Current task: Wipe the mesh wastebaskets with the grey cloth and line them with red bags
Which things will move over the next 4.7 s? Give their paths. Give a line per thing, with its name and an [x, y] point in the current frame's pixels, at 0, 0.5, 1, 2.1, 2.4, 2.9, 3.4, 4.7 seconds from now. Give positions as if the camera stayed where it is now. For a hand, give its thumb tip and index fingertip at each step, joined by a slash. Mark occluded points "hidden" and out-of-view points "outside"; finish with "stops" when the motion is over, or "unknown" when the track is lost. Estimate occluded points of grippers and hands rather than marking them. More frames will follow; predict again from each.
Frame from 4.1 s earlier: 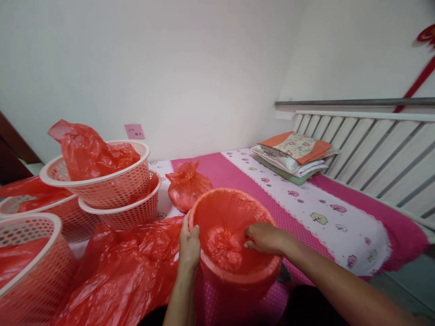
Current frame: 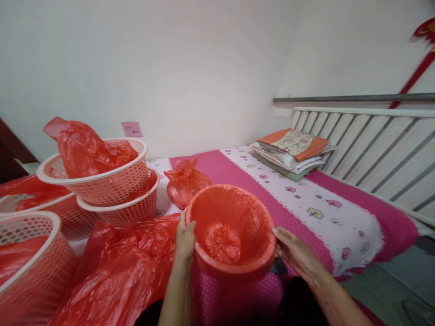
pink mesh wastebasket lined with a red bag: [230, 233] [230, 231] [227, 232] [238, 221] [239, 222] [241, 219] [262, 194] [221, 176]
left hand: [197, 222]/[192, 203] [182, 209]/[181, 203] [173, 218]/[174, 212] [173, 219]/[177, 213] [178, 218]/[182, 213] [177, 218]/[182, 214] [177, 219]/[182, 214] [181, 220]/[186, 215]
right hand: [270, 230]/[272, 241] [270, 232]/[264, 233] [268, 241]/[262, 239] [272, 231]/[267, 229] [277, 236]/[272, 237] [275, 231]/[271, 227] [288, 202]/[289, 200] [229, 176]/[233, 177]

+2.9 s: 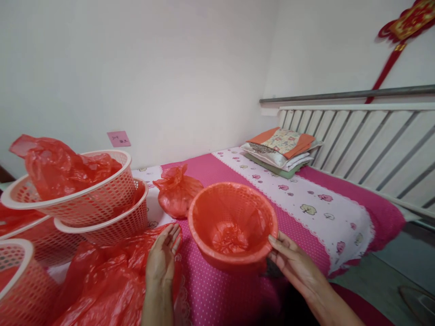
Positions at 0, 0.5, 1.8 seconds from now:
pink mesh wastebasket lined with a red bag: [233, 226] [253, 198] [212, 181]
right hand: [267, 237]/[263, 232] [278, 204]/[279, 202] [221, 180]/[225, 181]

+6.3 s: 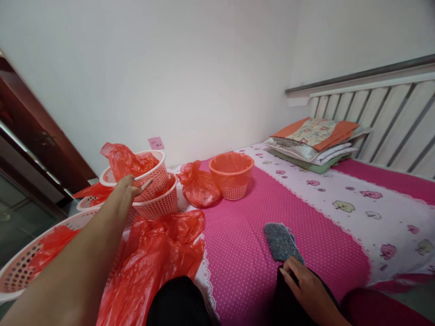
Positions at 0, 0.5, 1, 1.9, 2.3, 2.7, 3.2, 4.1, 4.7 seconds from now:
pink mesh wastebasket with a pale rim: [135, 172] [126, 162] [143, 161] [219, 236] [217, 237] [216, 239] [219, 245] [222, 261] [222, 236]
filled red plastic bag: [128, 163] [110, 145] [122, 145] [215, 219] [213, 217] [213, 220] [216, 234] [225, 248] [222, 224]
right hand: [282, 268]/[285, 277] [281, 268]/[285, 278] [283, 269]/[288, 279] [285, 272]/[290, 282] [285, 275]/[289, 284] [280, 272]/[284, 282] [291, 272]/[295, 281] [253, 203]/[255, 213] [265, 207]/[262, 197]

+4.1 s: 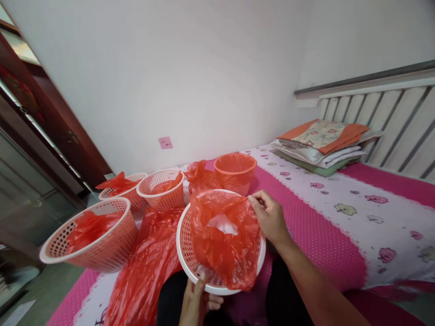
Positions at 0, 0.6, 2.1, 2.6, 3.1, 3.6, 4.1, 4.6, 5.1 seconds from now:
pink mesh wastebasket with a pale rim: [221, 244] [221, 222] stops
filled red plastic bag: [224, 235] [223, 216] [220, 208] [219, 209] [223, 207] [221, 208] [221, 213] [222, 211] [220, 215]
left hand: [205, 269]/[206, 268] [202, 241]/[195, 231] [201, 221]/[199, 238] [186, 221]/[181, 230] [190, 199]/[180, 180] [184, 184]/[185, 189] [169, 199]/[173, 197] [174, 190]/[179, 188] [170, 192]/[170, 187]
right hand: [249, 198]/[251, 206] [260, 201]/[258, 193] [257, 222]/[252, 223] [263, 224]/[261, 229] [266, 224]/[270, 232] [273, 222]/[273, 230] [281, 218]/[279, 220] [279, 200]/[278, 201] [283, 206]/[280, 204]

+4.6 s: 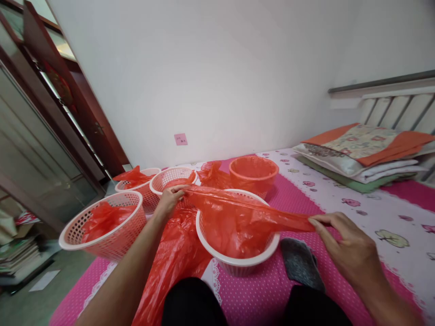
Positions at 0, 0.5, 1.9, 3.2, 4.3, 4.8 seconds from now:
filled red plastic bag: [238, 222] [236, 227] [220, 239] [227, 236] [229, 226] [221, 229]
left hand: [187, 192]/[192, 189] [183, 195]/[183, 188] [171, 226]/[170, 215] [211, 198]/[206, 211] [195, 189]/[199, 192] [190, 199]/[190, 197]
right hand: [315, 222]/[312, 223] [320, 231]/[314, 228] [239, 228]/[228, 222] [225, 197]/[222, 201] [232, 180]/[230, 185] [263, 187]/[259, 189]

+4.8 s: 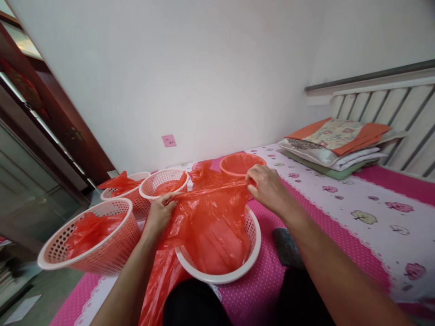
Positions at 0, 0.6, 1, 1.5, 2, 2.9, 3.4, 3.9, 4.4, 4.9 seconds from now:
filled red plastic bag: [215, 226] [214, 225] [217, 227] [215, 227] [214, 228] [215, 243] [216, 232] [218, 235] [221, 233] hidden
left hand: [182, 201]/[181, 199] [181, 207]/[184, 197] [192, 205]/[192, 198] [189, 205]/[188, 202] [193, 209]/[189, 198] [201, 206]/[203, 200] [193, 234]/[182, 197] [198, 229]/[189, 203] [190, 222]/[182, 210] [186, 230]/[184, 218]
right hand: [252, 182]/[248, 184] [243, 176]/[245, 180] [251, 169]/[251, 166] [250, 166]/[250, 165] [231, 186]/[230, 186] [198, 221]/[199, 200] [215, 190]/[222, 196] [210, 195]/[213, 196] [201, 197]/[204, 197] unknown

